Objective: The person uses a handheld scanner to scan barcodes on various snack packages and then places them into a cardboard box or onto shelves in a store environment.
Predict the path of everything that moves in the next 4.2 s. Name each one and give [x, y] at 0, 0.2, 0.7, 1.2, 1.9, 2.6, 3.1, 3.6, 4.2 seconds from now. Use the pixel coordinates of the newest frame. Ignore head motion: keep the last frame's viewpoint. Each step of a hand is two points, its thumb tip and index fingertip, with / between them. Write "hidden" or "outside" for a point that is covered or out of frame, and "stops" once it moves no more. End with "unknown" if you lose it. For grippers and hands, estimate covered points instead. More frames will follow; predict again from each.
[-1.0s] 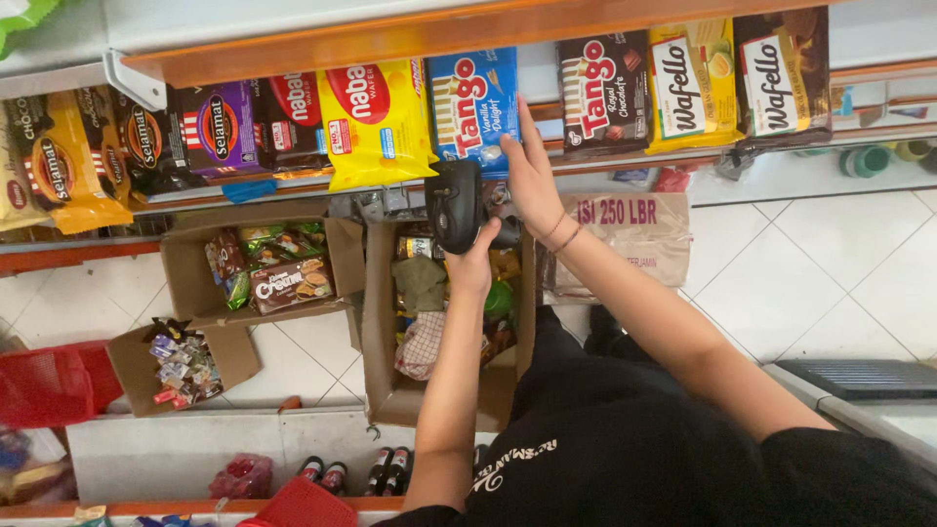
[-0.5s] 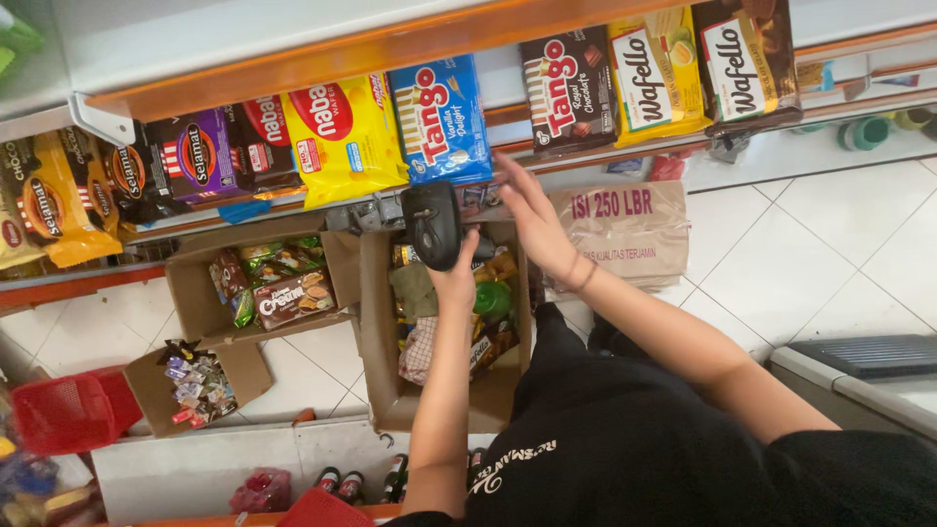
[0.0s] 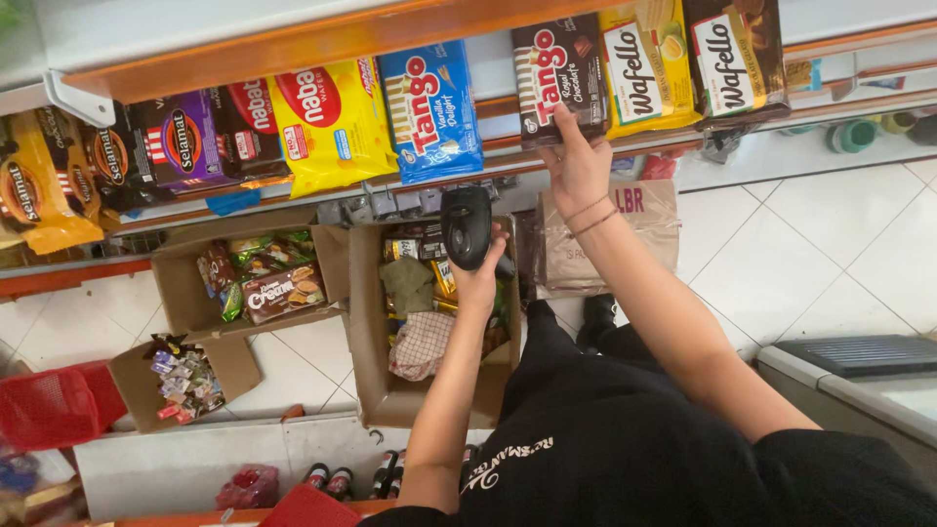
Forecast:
black handheld barcode scanner: [466, 225] [460, 232] [448, 259] [433, 350] [417, 293] [428, 281] [457, 325] [524, 393] [618, 398]
dark brown Tango chocolate wafer pack: [559, 79] [548, 80] [515, 80] [524, 104] [524, 104] [524, 104] [524, 104] hidden hidden
yellow Wafello wafer pack: [447, 277] [447, 277] [447, 277] [447, 277] [444, 270] [423, 298] [425, 302] [563, 302] [656, 301]
left hand: [501, 241]/[488, 222] [494, 246]/[479, 230] [484, 267]/[470, 256] [461, 353]/[459, 362] [431, 303]/[420, 299] [445, 293]/[429, 283] [477, 341]/[461, 327] [552, 408]/[539, 400] [651, 421]/[634, 406]
right hand: [562, 111]/[563, 107] [551, 114]/[552, 112] [519, 127]/[519, 123] [516, 180]/[511, 171] [458, 265]/[455, 256] [446, 266]/[441, 262] [468, 284]/[458, 286] [620, 298]/[599, 285] [720, 311]/[695, 291]

